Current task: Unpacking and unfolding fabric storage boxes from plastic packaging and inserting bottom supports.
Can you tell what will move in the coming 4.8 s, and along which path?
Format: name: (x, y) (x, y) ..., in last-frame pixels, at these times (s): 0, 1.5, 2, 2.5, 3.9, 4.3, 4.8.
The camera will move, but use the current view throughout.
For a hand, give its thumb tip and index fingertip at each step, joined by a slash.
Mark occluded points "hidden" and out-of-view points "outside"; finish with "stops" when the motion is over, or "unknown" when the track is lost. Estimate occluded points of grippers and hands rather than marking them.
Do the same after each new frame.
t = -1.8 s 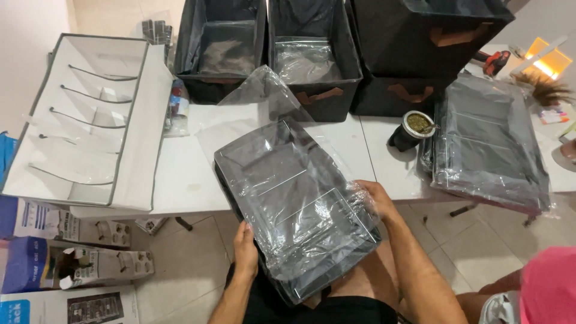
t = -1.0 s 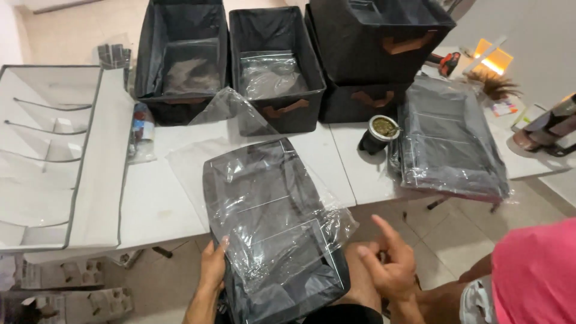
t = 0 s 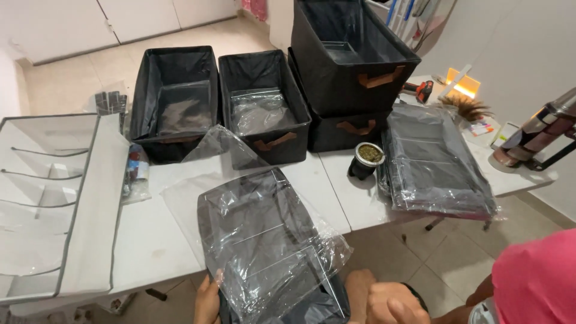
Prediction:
folded gray fabric box: (268, 254) (267, 253) (268, 259) (267, 257) (290, 264) (327, 243) (390, 280)
clear plastic packaging bag: (252, 221) (250, 217) (245, 227) (235, 234) (231, 257) (224, 253) (216, 217)
left hand: (219, 271)/(220, 268) (219, 266)/(222, 262) (221, 265)/(225, 257) (226, 260)/(210, 258) (203, 294)/(201, 293) (249, 301)/(245, 264) (250, 244)/(254, 236)
right hand: (403, 309)/(397, 309) (329, 217)/(327, 207) (324, 237)/(318, 236) (304, 240)/(308, 232) (322, 235)/(317, 245) (364, 219)/(365, 227) (426, 240)/(419, 245)

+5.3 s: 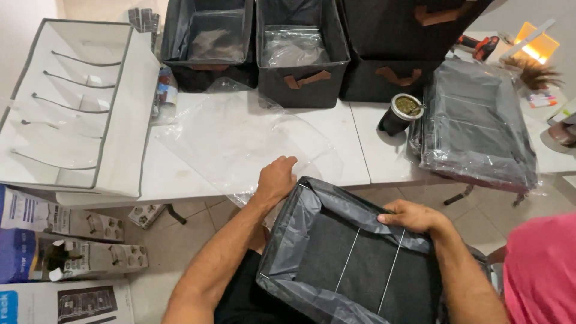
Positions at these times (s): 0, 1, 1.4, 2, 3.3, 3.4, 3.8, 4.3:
folded gray fabric box: (360, 265) (369, 243) (366, 243) (355, 235) (351, 235) (347, 236) (337, 238) (338, 242)
left hand: (291, 177)/(294, 163) (287, 190)/(291, 173) (310, 161)/(308, 164) (246, 210)/(246, 206) (254, 207)/(253, 207) (254, 206)/(252, 204) (250, 198)/(250, 194) (250, 221)/(251, 218)
right hand: (379, 220)/(388, 228) (379, 201)/(384, 211) (374, 199)/(380, 207) (367, 194)/(372, 203) (366, 196)/(371, 205) (365, 199)/(370, 206) (361, 201)/(366, 210) (358, 209)/(362, 218)

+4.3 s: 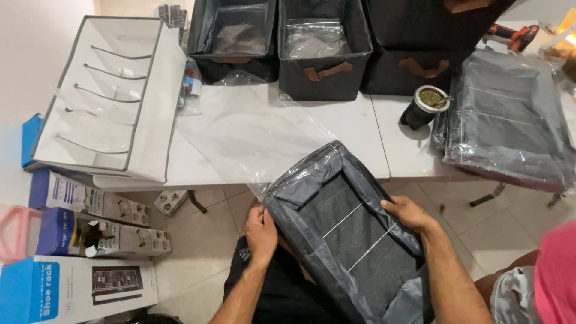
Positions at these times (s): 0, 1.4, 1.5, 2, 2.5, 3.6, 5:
folded gray fabric box: (353, 236) (307, 221) (309, 221) (307, 228) (299, 227) (299, 220) (312, 180)
clear plastic packaging bag: (256, 135) (283, 124) (291, 129) (310, 163) (297, 168) (300, 211) (316, 181)
left hand: (266, 210)/(267, 208) (251, 166)/(258, 179) (251, 176)/(258, 188) (248, 217)/(252, 220) (241, 252)/(249, 243) (265, 211)/(258, 215) (344, 281)/(347, 279)
right hand: (374, 203)/(379, 212) (371, 160)/(360, 165) (373, 171)/(360, 173) (398, 190)/(365, 178) (350, 226)/(343, 217) (345, 200)/(339, 205) (376, 215)/(382, 204)

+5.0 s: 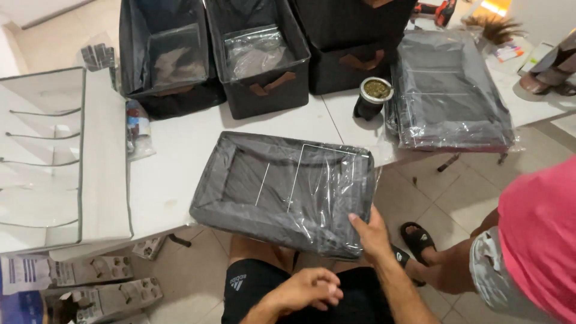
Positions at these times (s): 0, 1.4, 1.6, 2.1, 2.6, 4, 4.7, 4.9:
folded gray fabric box: (284, 193) (301, 274) (303, 272) (293, 262) (291, 263) (293, 240) (292, 230) (292, 221)
clear plastic packaging bag: (288, 193) (302, 258) (304, 259) (294, 255) (293, 255) (292, 233) (292, 224) (292, 215)
left hand: (334, 288)/(338, 285) (167, 207)/(214, 179) (213, 193)/(227, 190) (193, 181)/(210, 176) (191, 196)/(195, 207) (237, 192)/(234, 174) (241, 189)/(239, 174) (216, 198)/(224, 168)
right hand: (352, 214)/(355, 201) (425, 139)/(420, 151) (464, 190)/(400, 140) (404, 156)/(393, 168) (406, 170)/(412, 194) (300, 182)/(323, 151) (327, 175)/(329, 159) (318, 163)/(317, 160)

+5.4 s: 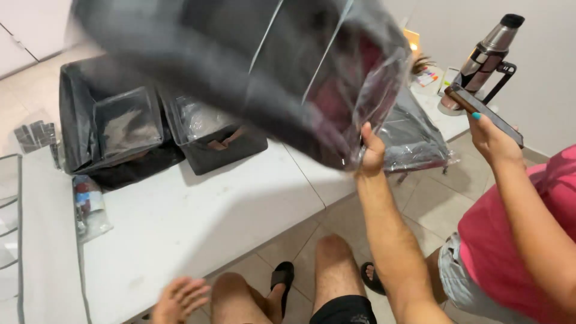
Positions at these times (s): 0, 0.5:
folded gray fabric box: (270, 63) (435, 25)
clear plastic packaging bag: (275, 67) (438, 30)
left hand: (177, 293)/(187, 281) (250, 303)/(254, 290)
right hand: (365, 123)/(346, 110) (419, 75)/(424, 86)

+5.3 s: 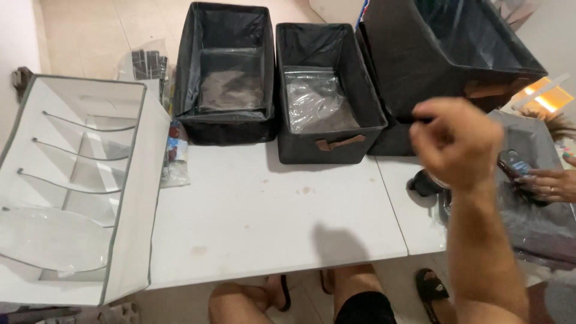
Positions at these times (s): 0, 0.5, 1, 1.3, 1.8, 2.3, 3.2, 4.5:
black fabric box with brown handle: (445, 54) (487, 39) (388, 178) (318, 276) (320, 223) (333, 223) (332, 218) (317, 214)
folded clear plastic bag: hidden hidden hidden (312, 272) (312, 272) (327, 231) (252, 88) (286, 101)
right hand: (422, 124)/(418, 113) (492, 13)/(495, 32) unknown

